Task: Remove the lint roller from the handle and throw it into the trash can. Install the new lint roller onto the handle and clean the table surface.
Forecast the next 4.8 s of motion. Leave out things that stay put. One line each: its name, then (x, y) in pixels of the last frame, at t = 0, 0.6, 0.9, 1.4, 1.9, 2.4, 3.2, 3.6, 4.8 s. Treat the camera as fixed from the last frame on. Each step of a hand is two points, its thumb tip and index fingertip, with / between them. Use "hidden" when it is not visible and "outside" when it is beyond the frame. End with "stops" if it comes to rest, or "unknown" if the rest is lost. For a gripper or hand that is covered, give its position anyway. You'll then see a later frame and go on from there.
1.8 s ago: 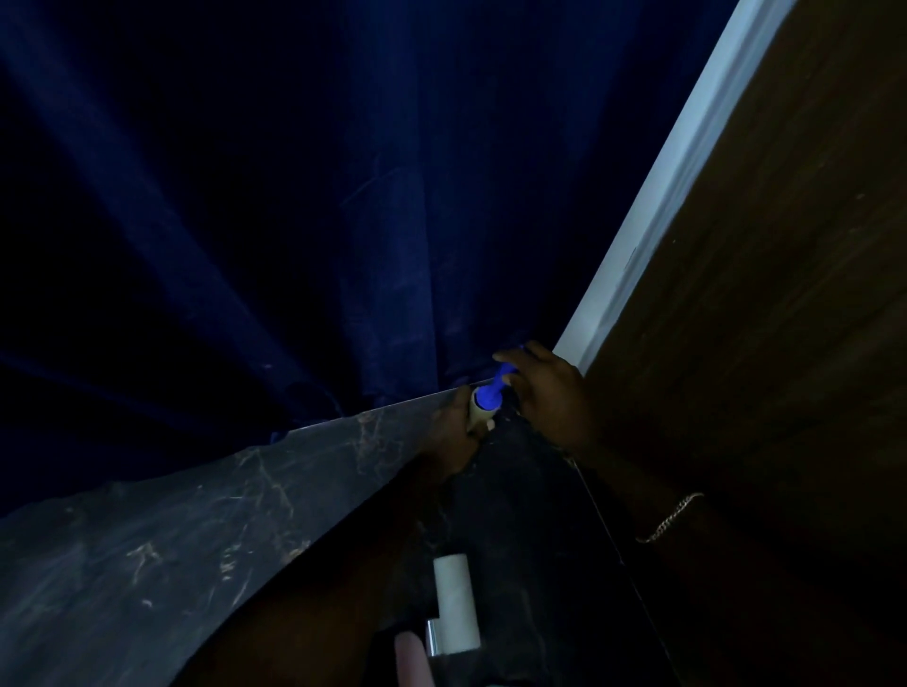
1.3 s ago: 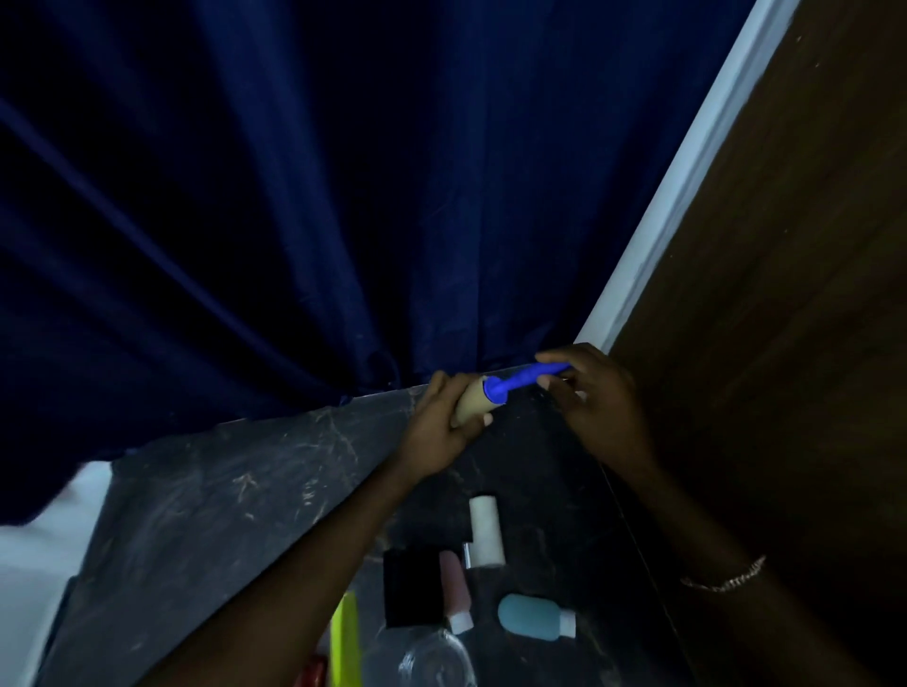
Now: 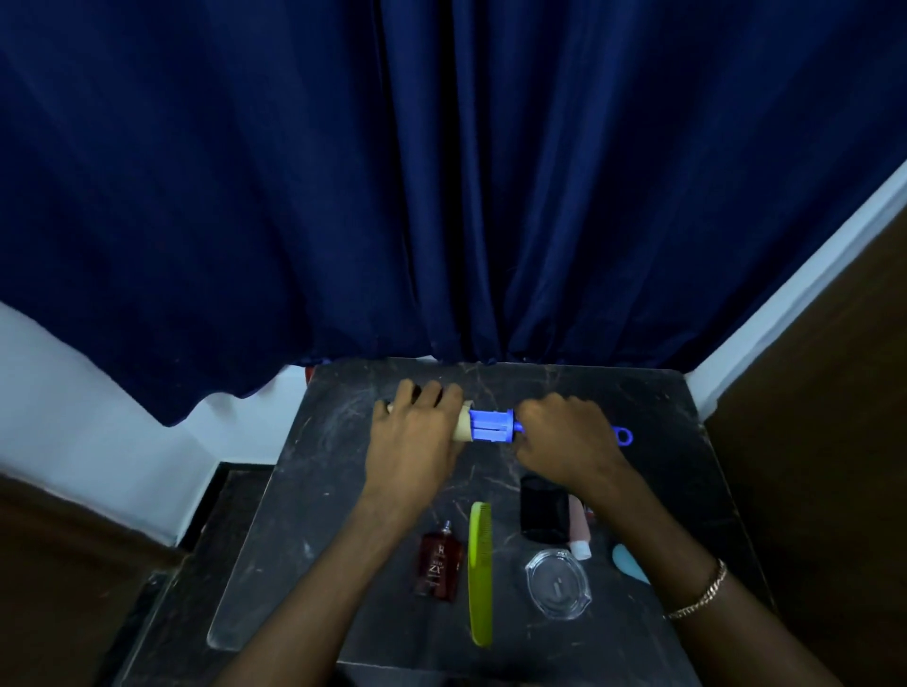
blue lint roller handle: (513, 426) (426, 465) (322, 509) (170, 641) outside outside outside (230, 623) (675, 497)
beige lint roll: (456, 422) (314, 471) (204, 552) outside outside outside hidden hidden hidden
left hand: (456, 434)/(447, 405) (331, 489)/(301, 465) (216, 577)/(190, 566) outside outside outside outside (164, 672)/(126, 623) (621, 505)/(627, 454)
right hand: (520, 436)/(527, 432) (415, 485)/(443, 491) (323, 538)/(317, 544) (174, 671)/(149, 667) outside outside outside (231, 667)/(214, 650) (658, 525)/(659, 510)

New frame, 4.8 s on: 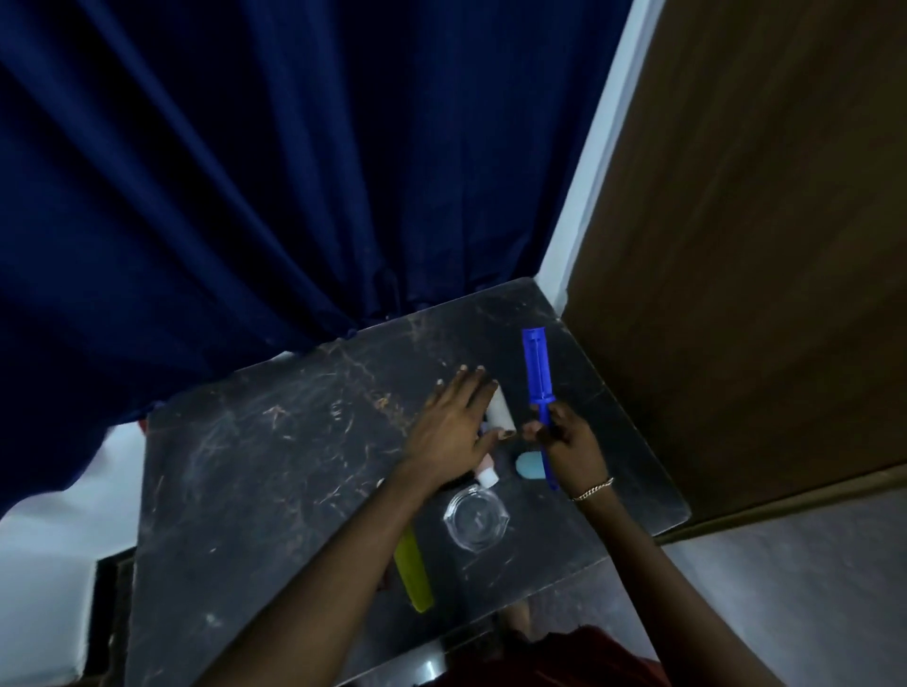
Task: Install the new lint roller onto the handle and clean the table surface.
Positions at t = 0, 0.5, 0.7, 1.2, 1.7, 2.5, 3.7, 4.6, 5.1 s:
blue lint roller handle: (541, 399) (597, 398) (602, 399) (598, 394) (560, 398) (512, 394) (521, 327) (489, 338) (480, 339)
white lint roll: (500, 412) (510, 425) (515, 412) (527, 377) (471, 374) (482, 377) (505, 311) (468, 326) (461, 326)
left hand: (498, 429)/(490, 378) (503, 434)/(517, 407) unknown
right hand: (534, 431)/(532, 417) (590, 423)/(584, 408) (593, 421)/(588, 405) (599, 418)/(597, 404) (578, 412)/(565, 391) (526, 400)/(524, 418) (531, 331)/(530, 341) (496, 340)/(500, 349) unknown

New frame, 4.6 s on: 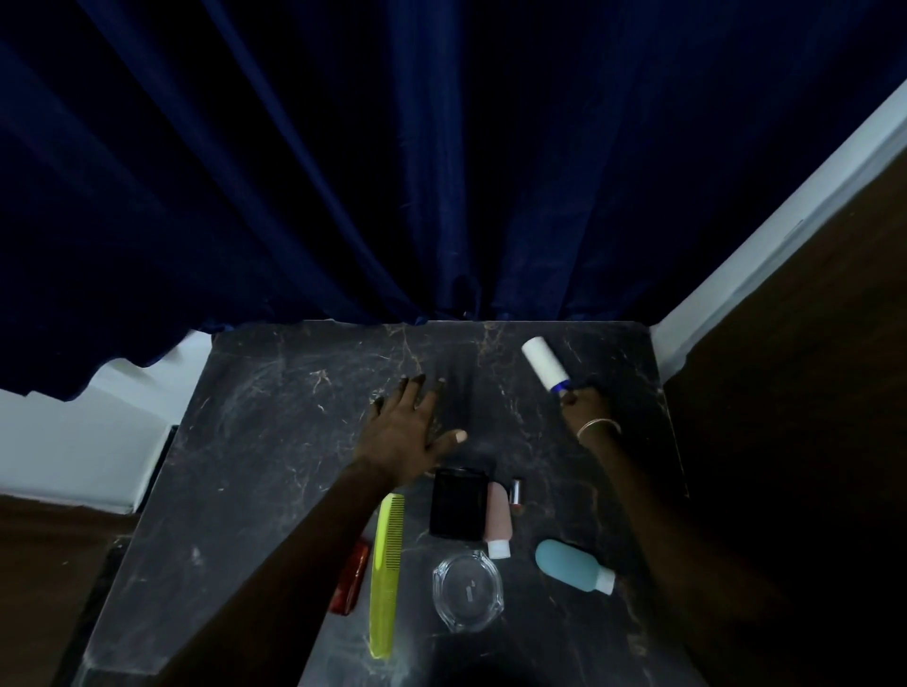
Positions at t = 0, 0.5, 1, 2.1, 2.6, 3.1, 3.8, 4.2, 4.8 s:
blue lint roller handle: (563, 388) (551, 386) (540, 384) hidden hidden (501, 397) (506, 389) (527, 392) (559, 397)
white lint roll: (544, 363) (535, 360) (526, 356) hidden hidden (479, 375) (494, 361) (517, 364) (552, 367)
left hand: (461, 428)/(435, 375) (426, 435)/(399, 383) (408, 445)/(382, 394) (427, 421)/(411, 377) (430, 420)/(410, 377) (402, 427)/(381, 385) (401, 429)/(381, 383) (420, 423)/(400, 374) (400, 429)/(380, 381)

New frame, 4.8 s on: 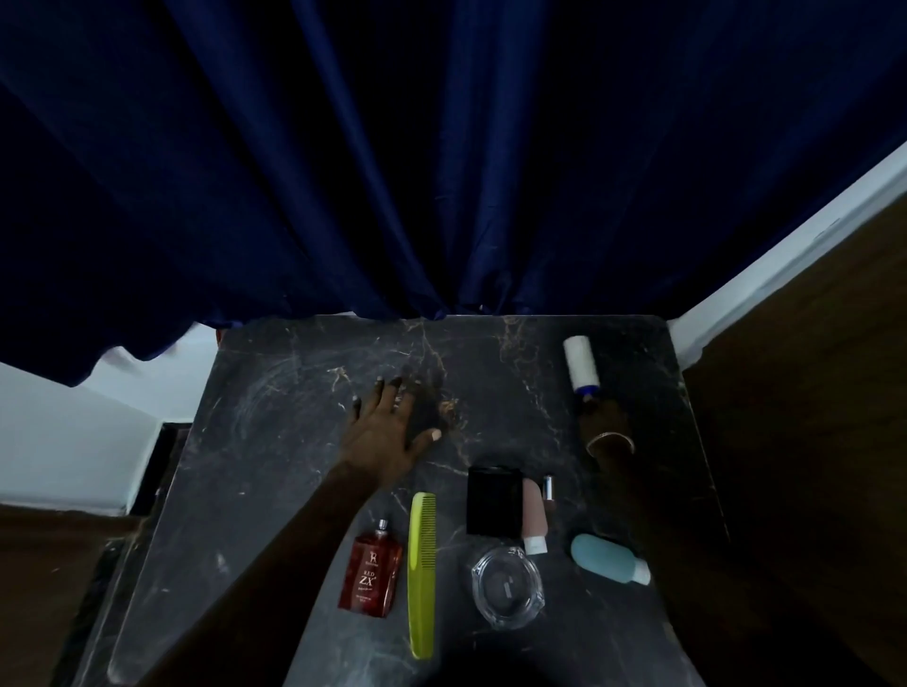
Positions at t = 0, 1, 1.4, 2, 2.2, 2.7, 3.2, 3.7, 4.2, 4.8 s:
blue lint roller handle: (588, 392) (561, 393) (561, 397) (562, 403) (529, 419) (535, 391) (619, 320) (657, 306) (655, 311) (656, 315)
white lint roll: (581, 363) (547, 364) (546, 368) (545, 374) (505, 392) (510, 387) (592, 338) (634, 331) (632, 338) (634, 339)
left hand: (436, 429)/(411, 380) (442, 430)/(419, 377) (444, 426)/(420, 372) (447, 426)/(424, 369) (460, 426)/(440, 372) (505, 407)/(514, 367) (605, 359)/(598, 329) (646, 344)/(639, 322) (645, 357)/(634, 324) (622, 384)/(597, 331)
right hand: (587, 401)/(594, 407) (565, 403)/(569, 412) unknown

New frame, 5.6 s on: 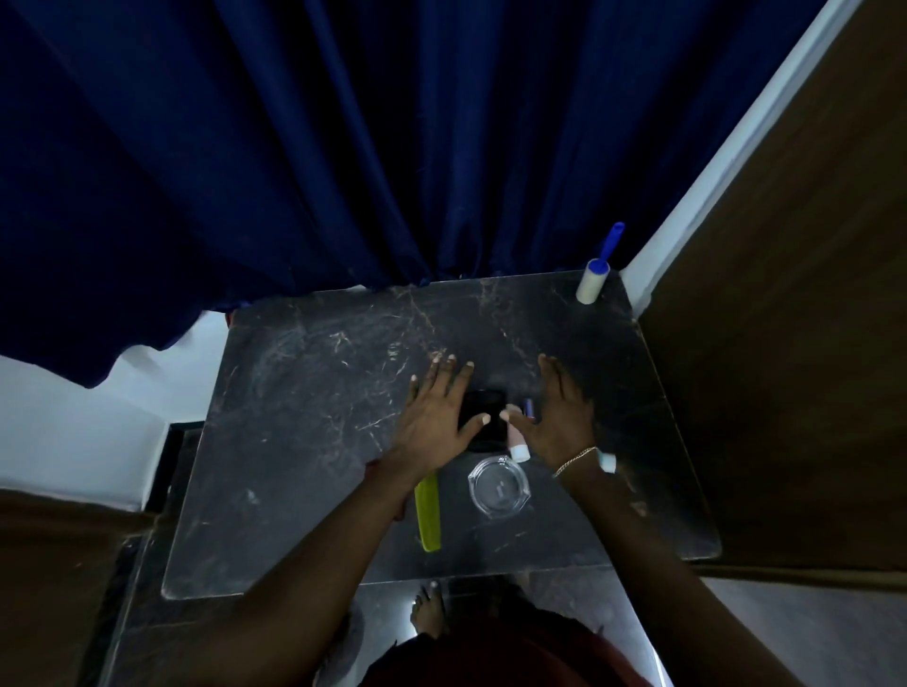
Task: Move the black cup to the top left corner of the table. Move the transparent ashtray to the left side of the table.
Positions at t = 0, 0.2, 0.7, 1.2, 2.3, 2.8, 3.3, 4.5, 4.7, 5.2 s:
black cup: (486, 419) (486, 419) (484, 416) (474, 409) (293, 351) (254, 331) (258, 320) stops
left hand: (486, 413)/(465, 362) (476, 425)/(454, 386) (474, 418)/(464, 420) (470, 420)/(457, 418) (300, 381)/(263, 338) (253, 354)/(231, 318) (250, 344)/(233, 304) (245, 357)/(208, 323) (280, 382)/(250, 342) (421, 433)/(400, 385)
right hand: (503, 412)/(548, 360) (494, 429)/(531, 396) (491, 416)/(501, 424) (484, 421)/(493, 423) (298, 381)/(295, 328) (253, 355)/(254, 310) (259, 338)/(257, 300) (273, 351)/(295, 306) (303, 382)/(327, 336) (441, 445)/(465, 403)

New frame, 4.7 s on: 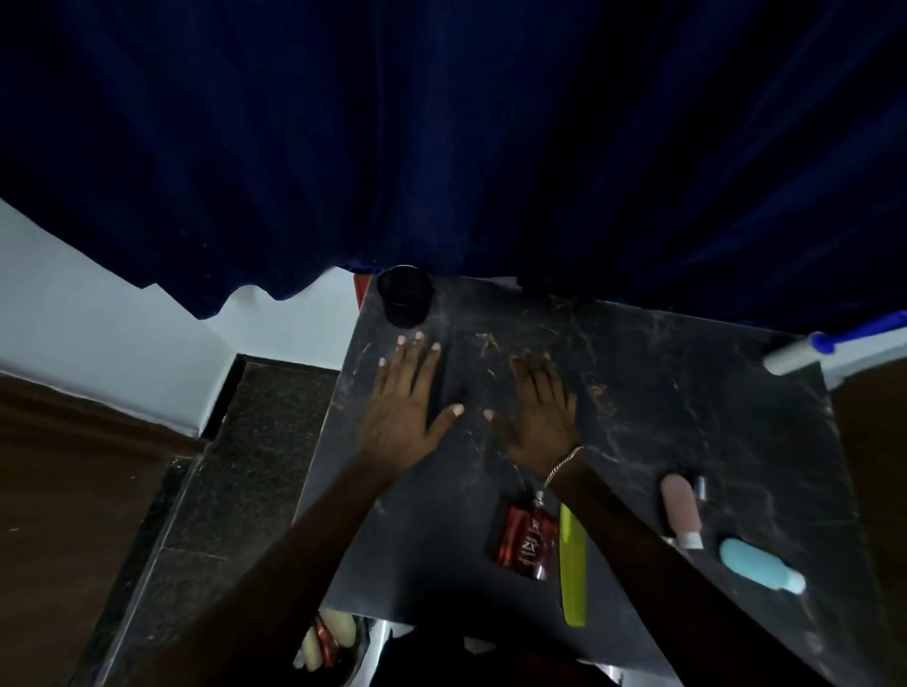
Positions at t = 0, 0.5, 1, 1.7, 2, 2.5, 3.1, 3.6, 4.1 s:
transparent glass ashtray: (640, 568) (640, 568) (640, 568) (649, 571) (643, 564) (586, 513) (456, 430) (397, 383) (385, 362)
left hand: (459, 400)/(431, 343) (620, 509)/(599, 443) (670, 577)/(646, 521) (643, 581)/(645, 575) (635, 570)/(631, 563) (567, 521)/(568, 518) (433, 443)/(431, 436) (379, 403)/(380, 391) (371, 380)/(369, 368)
right hand: (488, 409)/(519, 357) (638, 528)/(667, 482) (706, 584)/(711, 567) (699, 600)/(693, 600) (690, 590)/(687, 579) (621, 527)/(625, 517) (479, 429)/(484, 418) (423, 382)/(420, 375) (412, 362)/(405, 358)

